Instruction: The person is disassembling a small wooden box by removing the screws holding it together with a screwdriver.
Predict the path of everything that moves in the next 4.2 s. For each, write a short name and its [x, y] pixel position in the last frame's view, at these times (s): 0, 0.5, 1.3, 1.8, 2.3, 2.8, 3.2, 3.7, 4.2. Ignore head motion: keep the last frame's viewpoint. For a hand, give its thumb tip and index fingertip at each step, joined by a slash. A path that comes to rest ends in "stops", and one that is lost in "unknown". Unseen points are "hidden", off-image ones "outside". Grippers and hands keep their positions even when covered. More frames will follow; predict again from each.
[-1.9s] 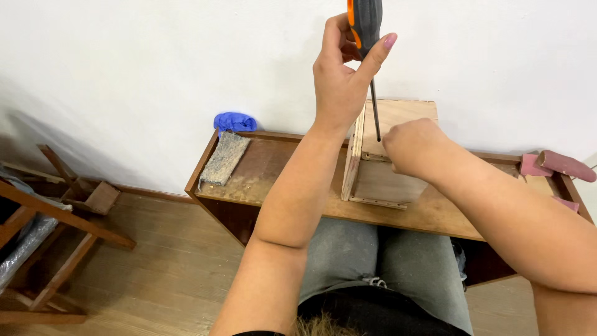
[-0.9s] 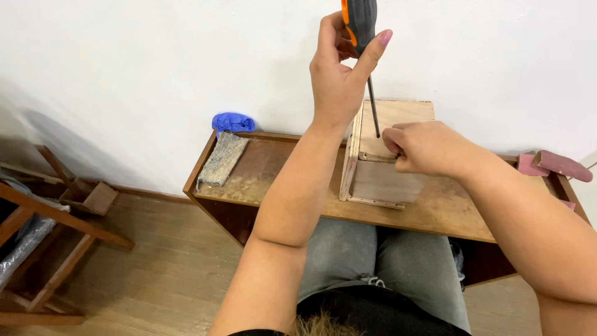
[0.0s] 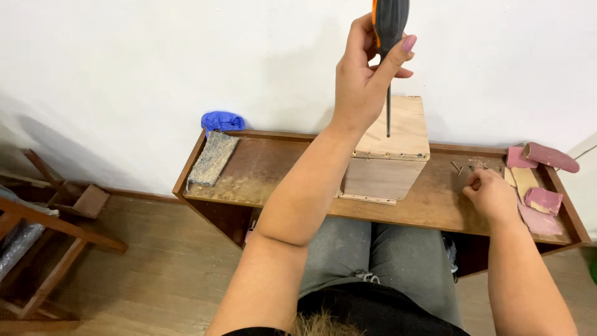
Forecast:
orange and black screwdriver: [389, 50] [418, 58] [417, 64] [404, 65] [420, 63] [419, 69] [428, 61] [422, 64] [427, 61]
left hand: [410, 42]/[394, 20] [439, 56]/[424, 31] [440, 68]/[422, 44] [410, 39]/outside [468, 48]/[430, 15] [441, 55]/[453, 17] [451, 43]/outside [462, 43]/outside [454, 43]/outside
right hand: [469, 189]/[469, 186] [458, 160]/[459, 161] [401, 145]/[402, 151] [399, 144]/[398, 154] [396, 71]/[405, 46] [401, 83]/[412, 81] [445, 48]/[410, 57] [420, 69]/[421, 46] [426, 74]/[425, 64]

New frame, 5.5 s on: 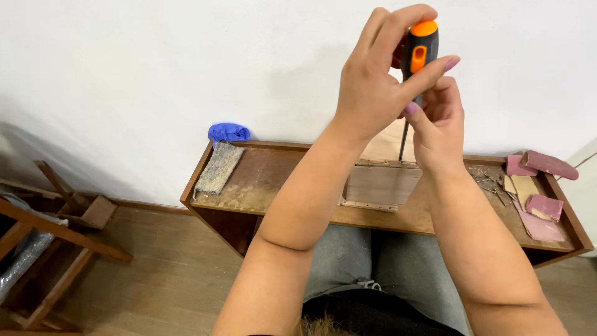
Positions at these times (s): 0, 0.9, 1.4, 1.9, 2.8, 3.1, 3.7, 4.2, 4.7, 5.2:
orange and black screwdriver: [416, 80] [411, 79] [418, 69] [431, 68] [391, 62] [379, 60] [392, 61] [418, 75] [423, 79] [431, 76]
metal screw: [400, 161] [400, 161] [400, 161] [400, 161] [399, 158] [397, 158] [443, 138] hidden hidden hidden
left hand: [451, 61]/[432, 21] [453, 70]/[432, 28] [444, 68]/[432, 28] [436, 78]/[446, 41] [421, 60]/[389, 51] [406, 55]/[375, 48] [418, 56]/[388, 53] [441, 80]/[419, 64] [450, 87]/[428, 69] [458, 84]/[432, 64]
right hand: [407, 102]/[421, 89] [401, 108]/[422, 81] [422, 94]/[414, 83] [433, 93]/[412, 98] [400, 165]/[398, 160] [397, 161]/[395, 159] [452, 133]/[445, 134] [479, 195]/[476, 189] [468, 177]/[473, 173] [464, 166]/[467, 162]

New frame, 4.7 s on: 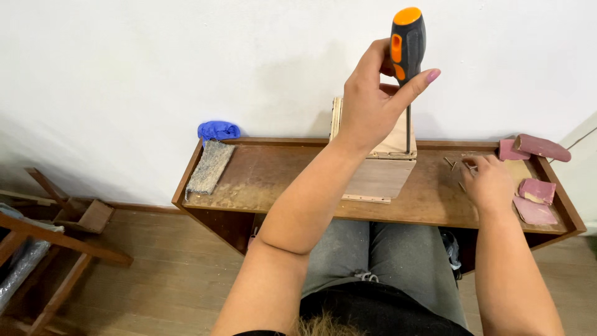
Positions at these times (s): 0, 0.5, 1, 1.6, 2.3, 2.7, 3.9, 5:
orange and black screwdriver: [407, 67] [414, 63] [438, 64] [467, 63] [459, 74] [468, 63] [457, 60] [433, 152]
left hand: [434, 74]/[411, 56] [442, 71]/[416, 50] [463, 76]/[439, 46] [410, 169]/[405, 132] [400, 170]/[413, 133] [401, 171]/[412, 134] [401, 171]/[411, 134] [404, 155]/[410, 153]
right hand: [461, 164]/[466, 159] [456, 152]/[460, 148] [473, 99]/[468, 78] [467, 8]/outside [528, 13]/[458, 20] [524, 22]/[475, 0] [496, 39]/[441, 35] [410, 142]/[427, 152]

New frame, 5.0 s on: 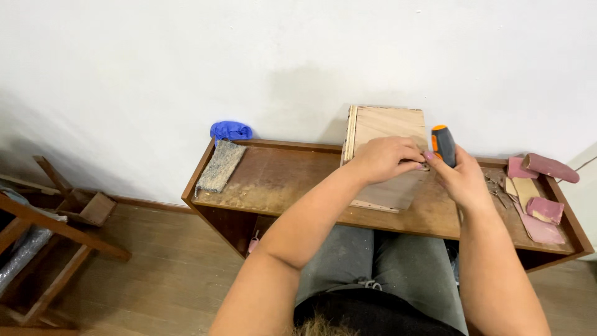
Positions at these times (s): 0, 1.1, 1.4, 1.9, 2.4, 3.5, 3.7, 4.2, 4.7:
orange and black screwdriver: [448, 163] [441, 176] [444, 173] [442, 173] [517, 133] [504, 77] [490, 76] [478, 72] [475, 73]
left hand: [419, 165]/[424, 164] [431, 173]/[425, 168] [420, 168]/[423, 156] [425, 163]/[420, 164] [428, 175]/[407, 161] [416, 174]/[407, 166] stops
right hand: [426, 152]/[442, 164] [432, 156]/[431, 166] [430, 155]/[432, 162] [429, 154]/[430, 162] [528, 114]/[526, 115] [522, 58]/[515, 58] [536, 57]/[475, 64] [531, 38]/[466, 46] [532, 31]/[472, 38]

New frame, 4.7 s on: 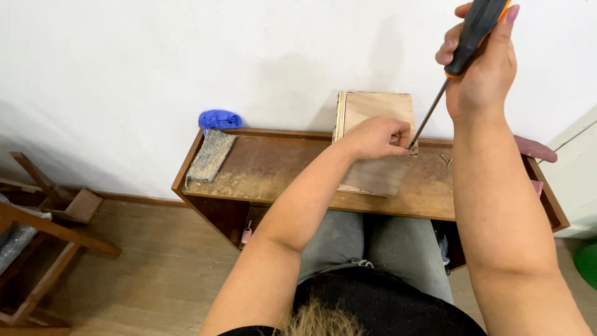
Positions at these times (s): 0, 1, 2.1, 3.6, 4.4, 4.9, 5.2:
right hand: [518, 9]/[459, 19] [531, 18]/[471, 10] outside/[489, 5] [514, 13]/[485, 18] [507, 19]/[489, 8] [504, 21]/[476, 22] [487, 25]/[484, 24]

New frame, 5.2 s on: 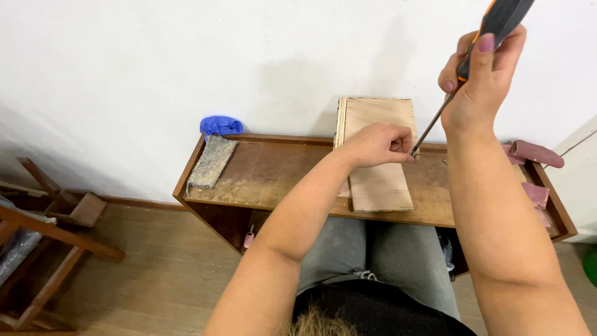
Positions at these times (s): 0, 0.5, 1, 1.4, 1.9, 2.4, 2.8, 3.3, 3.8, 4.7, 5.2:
orange and black screwdriver: [471, 62] [529, 82] [444, 158] [436, 153] [439, 151] [440, 152] [431, 150] [446, 150] [435, 151] [490, 148] [523, 163]
metal screw: [411, 154] [415, 152] [414, 151] [413, 151] [412, 149] [406, 150] [406, 150] [410, 149] [406, 149] [449, 142] hidden
left hand: [412, 161]/[401, 154] [413, 153]/[418, 153] [418, 148]/[411, 151] [424, 149]/[407, 150] [407, 159]/[405, 149] [408, 158]/[406, 149] [408, 158]/[407, 149] [406, 158]/[406, 148] [408, 161]/[406, 150] [404, 156]/[410, 155] [407, 161]/[412, 157]
right hand: [489, 32]/[486, 31] [558, 76]/[519, 67] [424, 155]/[426, 151] [412, 153]/[421, 152] [409, 153]/[414, 148] [407, 155]/[407, 147] [409, 153]/[417, 149] [410, 152]/[416, 145] [405, 152]/[412, 145] [457, 136]/[461, 135] [507, 172]/[517, 177]

